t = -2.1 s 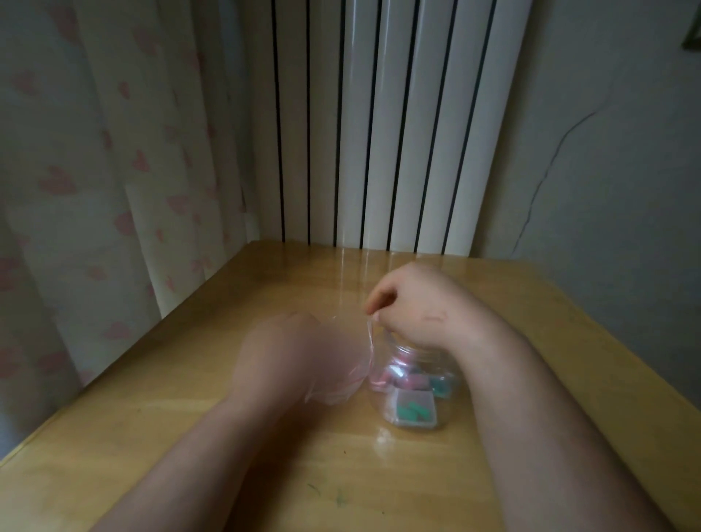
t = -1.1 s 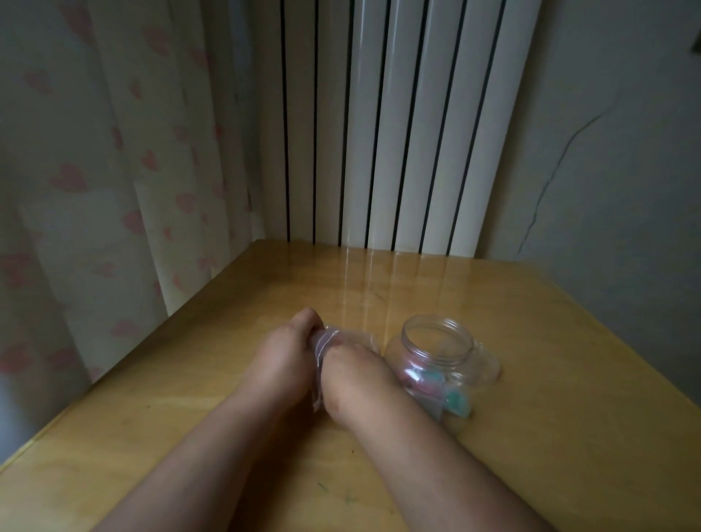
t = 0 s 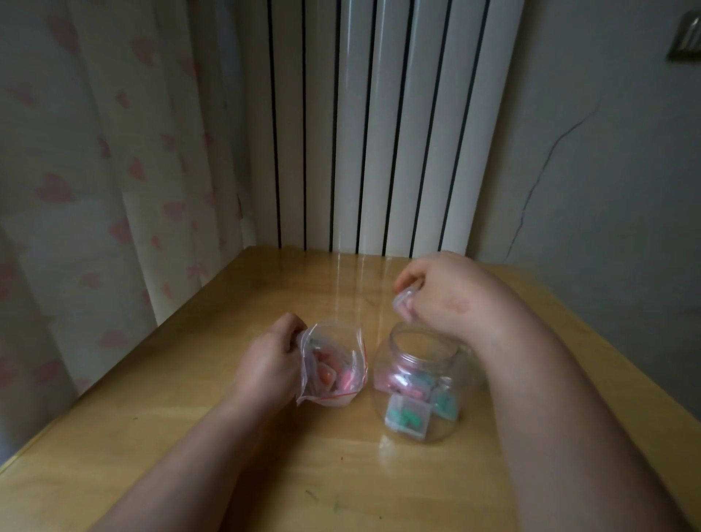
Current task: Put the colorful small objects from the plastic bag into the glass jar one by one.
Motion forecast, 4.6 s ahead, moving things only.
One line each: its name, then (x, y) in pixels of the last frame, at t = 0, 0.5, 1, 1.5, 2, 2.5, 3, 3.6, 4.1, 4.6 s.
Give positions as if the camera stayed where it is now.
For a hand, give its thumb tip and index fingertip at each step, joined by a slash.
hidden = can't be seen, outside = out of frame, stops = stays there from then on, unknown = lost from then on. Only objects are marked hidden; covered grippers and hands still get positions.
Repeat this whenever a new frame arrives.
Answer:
clear plastic zip bag: (331, 365) (330, 365) (319, 353) (316, 349) (332, 362) (332, 362) (309, 362) (325, 352) (308, 364) (336, 363)
small case with orange earplugs: hidden hidden hidden hidden (361, 312) (423, 328) (448, 392) stops
small case with pink earplugs: hidden hidden hidden hidden hidden hidden hidden hidden (310, 351) (413, 332)
left hand: (298, 336)/(307, 337) (298, 335)/(307, 333) (305, 331)/(310, 337) (308, 335)/(307, 343) (301, 334)/(303, 343) (298, 334)/(308, 337) (303, 336)/(306, 342) (310, 344)/(312, 341) (308, 334)/(305, 339) (303, 335)/(307, 339)
right hand: (410, 306)/(385, 296) (355, 327)/(325, 330) (312, 387)/(309, 370) (294, 386)/(304, 355) (362, 301)/(359, 290) (426, 331)/(414, 328) (320, 374)/(315, 366) (321, 385)/(324, 357) (314, 355)/(312, 331) (418, 325)/(413, 314)

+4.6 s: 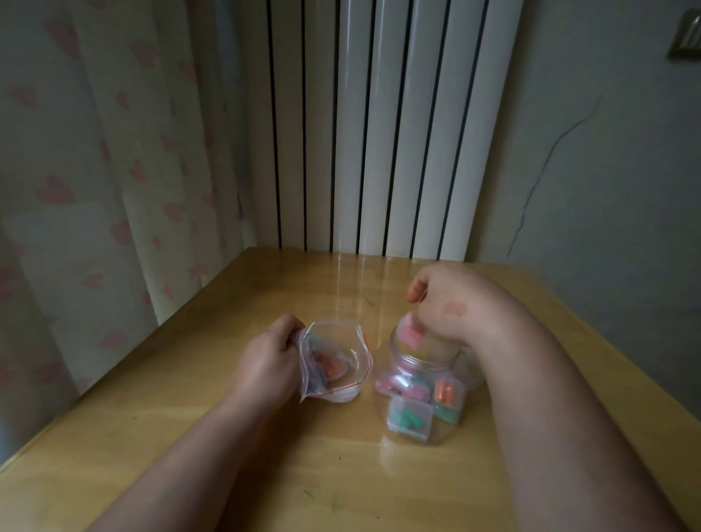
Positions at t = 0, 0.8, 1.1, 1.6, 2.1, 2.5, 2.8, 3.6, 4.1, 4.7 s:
clear plastic zip bag: (334, 363) (318, 351) (305, 363) (335, 357) (336, 359) (312, 353) (326, 343) (324, 347) (305, 356) (336, 359)
small case with blue earplugs: (314, 378) hidden hidden (369, 314) (400, 344) (425, 368) stops
right hand: (415, 325)/(411, 314) (304, 401)/(302, 350) (307, 375)/(303, 351) (364, 308)/(371, 305) (385, 310)/(376, 306) (317, 373)/(314, 362) (314, 386)/(317, 364) (318, 390)/(315, 355) (306, 373)/(307, 345) (420, 326)/(408, 317)

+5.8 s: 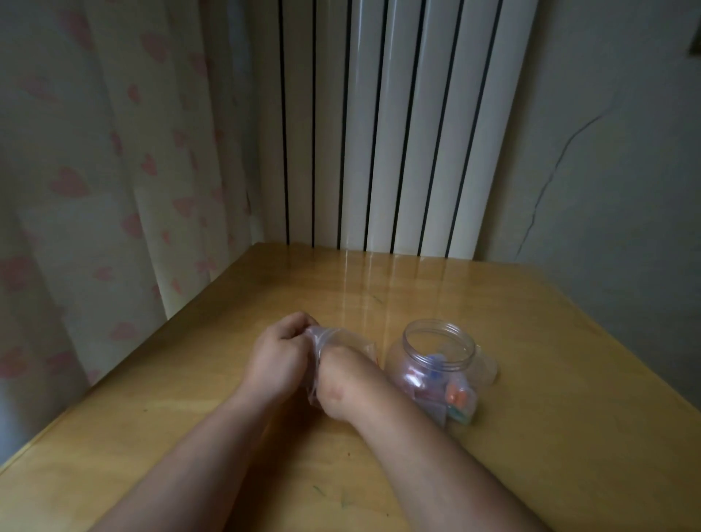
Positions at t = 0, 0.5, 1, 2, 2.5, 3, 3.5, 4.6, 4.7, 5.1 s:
clear plastic zip bag: (332, 342) (330, 348) (317, 361) (329, 371) (328, 347) (312, 372) (329, 379) (322, 372) (314, 363) (329, 345)
small case with coral earplugs: hidden hidden (324, 351) (394, 391) (435, 414) stops
small case with pink earplugs: hidden hidden hidden hidden hidden hidden (331, 359) (432, 380) (442, 382) (442, 382)
right hand: (319, 357)/(313, 372) (306, 392)/(305, 363) (321, 366)/(320, 342) (341, 342)/(332, 348) (317, 375)/(315, 360) (314, 383)/(314, 360) (326, 358)/(333, 356) (329, 346)/(318, 345) (320, 364)/(316, 356) (309, 382)/(316, 345)

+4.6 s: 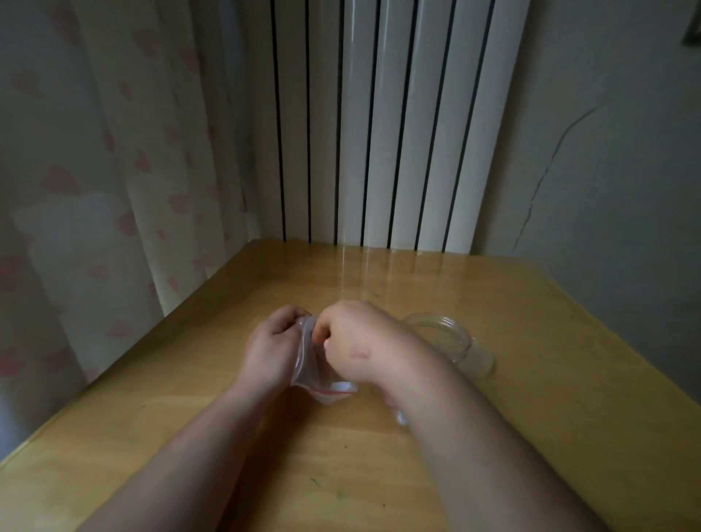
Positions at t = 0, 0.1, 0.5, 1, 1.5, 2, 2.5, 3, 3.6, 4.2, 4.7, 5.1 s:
clear plastic zip bag: (318, 366) (310, 357) (324, 340) (328, 339) (331, 338) (308, 344) (340, 348) (340, 347) (326, 335) (306, 344) (335, 336) (324, 341)
small case with green earplugs: hidden hidden hidden hidden hidden hidden (390, 292) (403, 317) (417, 345) stops
small case with orange earplugs: hidden hidden hidden hidden hidden hidden hidden hidden hidden (315, 337) (421, 287) hidden
right hand: (324, 340)/(313, 340) (315, 358)/(312, 350) (306, 376)/(312, 340) (314, 378)/(314, 353) (309, 361)/(305, 337) (306, 331)/(311, 327) (374, 277)/(387, 286) (365, 300)/(352, 302) (316, 376)/(319, 353) (303, 348)/(301, 324) (422, 285)/(408, 278) (351, 316)/(332, 320)

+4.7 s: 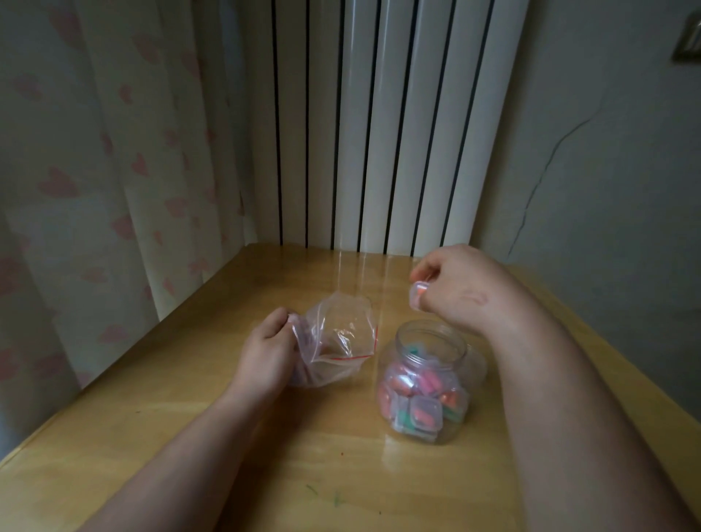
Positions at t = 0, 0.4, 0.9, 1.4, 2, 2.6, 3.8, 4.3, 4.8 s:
clear plastic zip bag: (333, 342) (322, 347) (320, 347) (313, 351) (332, 355) (312, 355) (304, 353) (334, 359) (333, 358)
small case with purple earplugs: hidden hidden hidden (312, 381) (407, 301) hidden (452, 401) stops
small case with pink earplugs: hidden hidden hidden hidden hidden hidden hidden (396, 300) (424, 346)
left hand: (299, 323)/(303, 336) (299, 320)/(303, 334) (305, 320)/(310, 341) (304, 317)/(302, 342) (299, 310)/(297, 334) stops
right hand: (420, 293)/(405, 286) (349, 323)/(330, 327) (303, 391)/(300, 359) (303, 374)/(302, 356) (394, 310)/(401, 297) (322, 356)/(314, 359) (296, 378)/(305, 367) (386, 303)/(388, 301) (421, 296)/(406, 298)

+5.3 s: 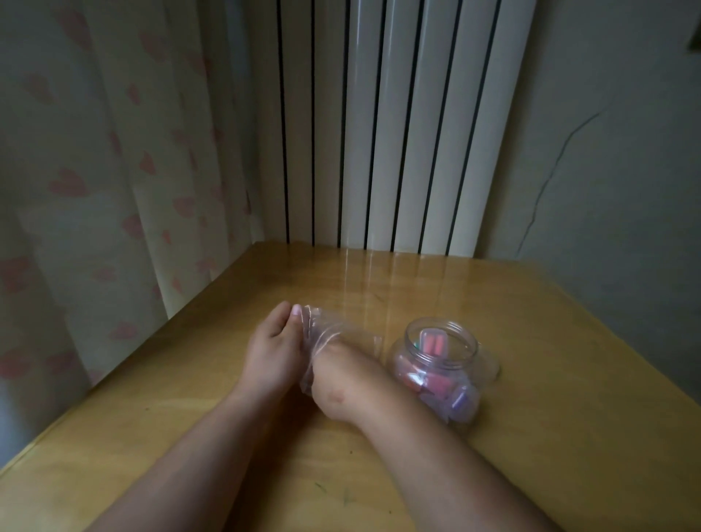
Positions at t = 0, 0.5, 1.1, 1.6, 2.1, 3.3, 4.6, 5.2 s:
clear plastic zip bag: (328, 338) (338, 347) (337, 350) (309, 369) (338, 363) (313, 355) (331, 359) (331, 362)
small case with pink earplugs: hidden hidden hidden hidden (417, 294) (419, 388) stops
small case with green earplugs: hidden hidden hidden hidden hidden hidden (382, 295) (440, 337)
left hand: (298, 304)/(303, 327) (317, 314)/(317, 341) (317, 316)/(312, 341) (303, 312)/(297, 339) (305, 311)/(302, 336) (309, 308)/(309, 336) (293, 302)/(303, 327) (299, 302)/(309, 326)
right hand: (314, 373)/(314, 366) (319, 395)/(319, 338) (306, 387)/(308, 343) (306, 365)/(306, 358) (414, 293)/(420, 295) (301, 382)/(302, 369) (368, 301)/(367, 287) (437, 315)/(426, 300)

